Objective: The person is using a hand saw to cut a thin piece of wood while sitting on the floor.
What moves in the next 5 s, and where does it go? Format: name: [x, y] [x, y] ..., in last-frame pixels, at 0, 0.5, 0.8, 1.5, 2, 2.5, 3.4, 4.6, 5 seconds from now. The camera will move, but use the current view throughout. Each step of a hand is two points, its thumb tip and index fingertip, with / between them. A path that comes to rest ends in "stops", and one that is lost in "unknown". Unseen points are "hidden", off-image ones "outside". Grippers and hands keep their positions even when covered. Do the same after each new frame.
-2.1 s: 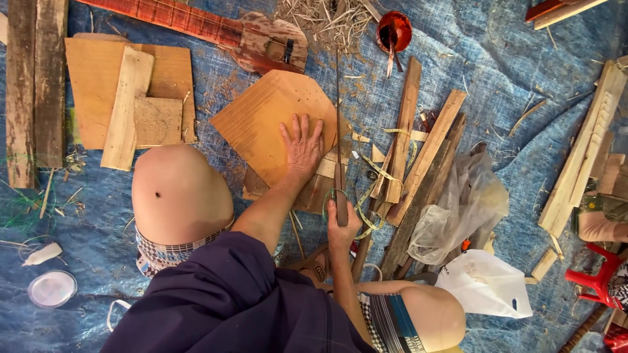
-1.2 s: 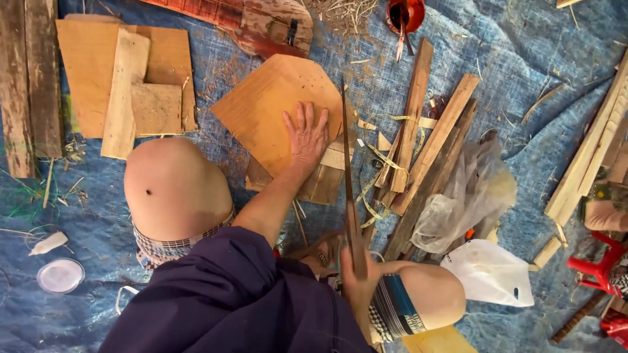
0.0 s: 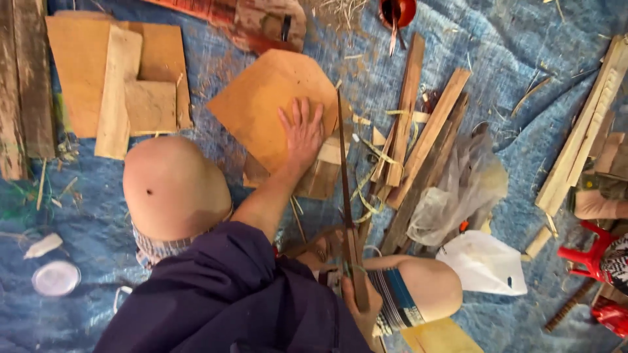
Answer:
hand saw with wooden handle: [347, 211] [348, 200] [344, 153] [346, 190] [353, 183] [350, 195] [354, 189] [349, 144] [348, 152]
right hand: [344, 277]/[343, 276] [346, 262]/[343, 273] [338, 211]/[340, 209] [339, 250]/[338, 260] [350, 243]/[353, 238] [344, 260]/[344, 257] [351, 252]/[353, 244] [350, 199]/[348, 206] [352, 211]/[349, 213]

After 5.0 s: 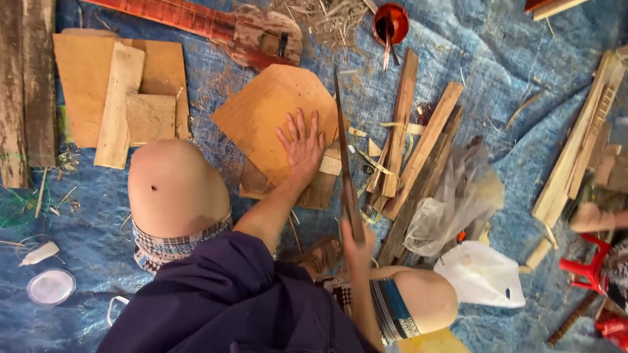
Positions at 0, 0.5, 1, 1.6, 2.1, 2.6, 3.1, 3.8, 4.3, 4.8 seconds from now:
hand saw with wooden handle: [344, 162] [345, 152] [345, 165] [347, 195] [343, 175] [343, 188] [345, 174] [352, 194] stops
thin orange wood panel with cut corners: [278, 120] [278, 119] [273, 111] [280, 110] [278, 114] [280, 114] [273, 105] [292, 109] stops
left hand: [322, 133]/[315, 111] [324, 134]/[314, 111] [324, 129]/[316, 105] [319, 132]/[313, 110] [318, 136]/[316, 115] [321, 138]/[316, 114] [321, 137]/[320, 115] [302, 146]/[290, 123] [274, 127]/[254, 124] [265, 125]/[264, 128]
right hand: [347, 220]/[345, 223] [343, 212]/[341, 214] [346, 227]/[348, 222] [340, 255]/[335, 259] [343, 229]/[334, 235] [332, 254]/[333, 256] [343, 233]/[343, 233] [343, 246]/[339, 258] [342, 244]/[339, 253] [341, 244]/[339, 253]

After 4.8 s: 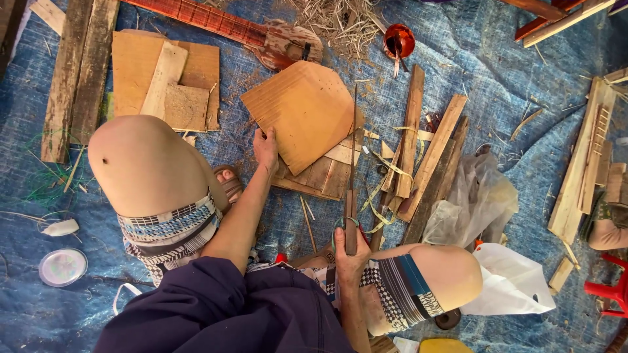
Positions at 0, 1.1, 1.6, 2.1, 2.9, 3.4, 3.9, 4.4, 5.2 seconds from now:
hand saw with wooden handle: [352, 176] [351, 175] [352, 170] [352, 167] [351, 157] [354, 165] [350, 156] [347, 126] [345, 150]
thin orange wood panel with cut corners: [300, 112] [301, 109] [299, 105] [298, 103] [293, 98] [293, 96] [292, 99] [289, 102] [286, 97]
left hand: [271, 127]/[270, 131] [260, 120]/[268, 124] [258, 119]/[267, 123] [273, 112]/[265, 100] [331, 118]/[325, 95] [331, 114]/[326, 92] [329, 116]/[327, 96] [326, 121]/[330, 107] [324, 116]/[327, 96]
right hand: [339, 226]/[337, 237] [338, 225]/[335, 236] [339, 220]/[336, 232] [338, 221]/[336, 231] [343, 212]/[343, 211] [349, 221]/[347, 223] [346, 207]/[346, 209] [337, 175]/[332, 186] [337, 208]/[338, 209]

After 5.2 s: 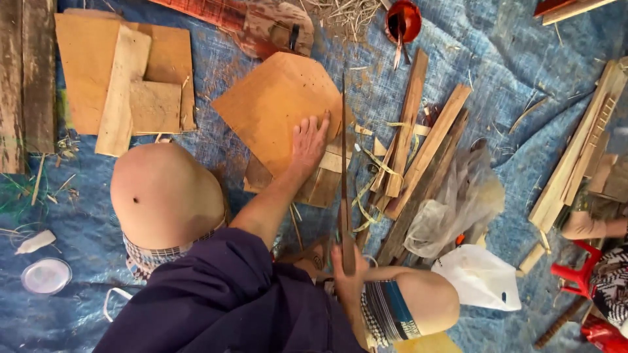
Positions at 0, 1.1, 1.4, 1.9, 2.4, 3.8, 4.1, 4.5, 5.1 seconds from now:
hand saw with wooden handle: [344, 184] [349, 171] [344, 201] [347, 201] [347, 200] [345, 199] [349, 143] [349, 158] [349, 152]
left hand: [321, 131]/[326, 110] [323, 131]/[331, 113] [323, 137]/[332, 120] [327, 138]/[331, 122] [325, 137]/[330, 118] [327, 142]/[331, 127] stops
right hand: [335, 250]/[336, 250] [344, 234]/[345, 233] [330, 267]/[334, 267] [335, 272]/[338, 268] [337, 268]/[340, 258] [333, 264]/[334, 268] [340, 193]/[335, 206] [340, 218]/[339, 224] [338, 207]/[336, 209]

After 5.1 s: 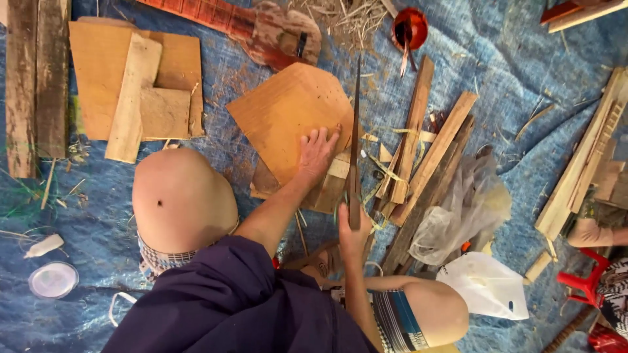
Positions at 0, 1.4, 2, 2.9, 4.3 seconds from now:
hand saw with wooden handle: [354, 152] [353, 165] [358, 196] [355, 185] [425, 249]
thin orange wood panel with cut corners: [292, 118] [286, 109] [292, 110] [295, 109] [330, 119]
left hand: [332, 144]/[338, 125] [329, 136]/[339, 124] [329, 140]/[333, 119] [330, 141]/[339, 121] [344, 163]/[356, 156]
right hand: [342, 208]/[340, 209] [346, 226]/[345, 226] [350, 261]/[348, 256] [344, 243]/[342, 241] [442, 307]/[441, 297]

